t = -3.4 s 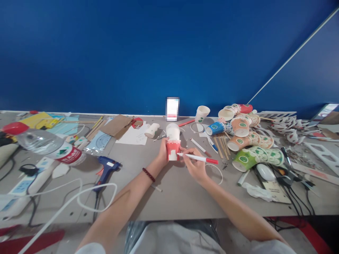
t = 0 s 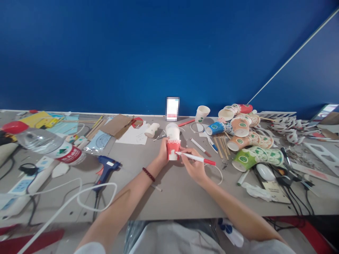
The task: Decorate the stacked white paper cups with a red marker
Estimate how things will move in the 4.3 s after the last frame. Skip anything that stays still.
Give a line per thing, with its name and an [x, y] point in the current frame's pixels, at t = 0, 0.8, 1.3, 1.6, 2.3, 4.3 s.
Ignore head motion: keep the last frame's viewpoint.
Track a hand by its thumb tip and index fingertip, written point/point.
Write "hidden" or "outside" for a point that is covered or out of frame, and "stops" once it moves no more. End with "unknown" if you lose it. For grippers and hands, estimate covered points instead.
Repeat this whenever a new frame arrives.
left hand: [169, 137]/[178, 142] [169, 138]/[178, 142] [169, 138]/[179, 142] [169, 137]/[179, 141] [169, 138]/[179, 142] [177, 136]/[177, 135]
right hand: [182, 155]/[182, 154] [182, 155]/[182, 155] [182, 155]/[181, 154] [182, 156]/[181, 156] [182, 155]/[181, 153] [178, 156]/[186, 144]

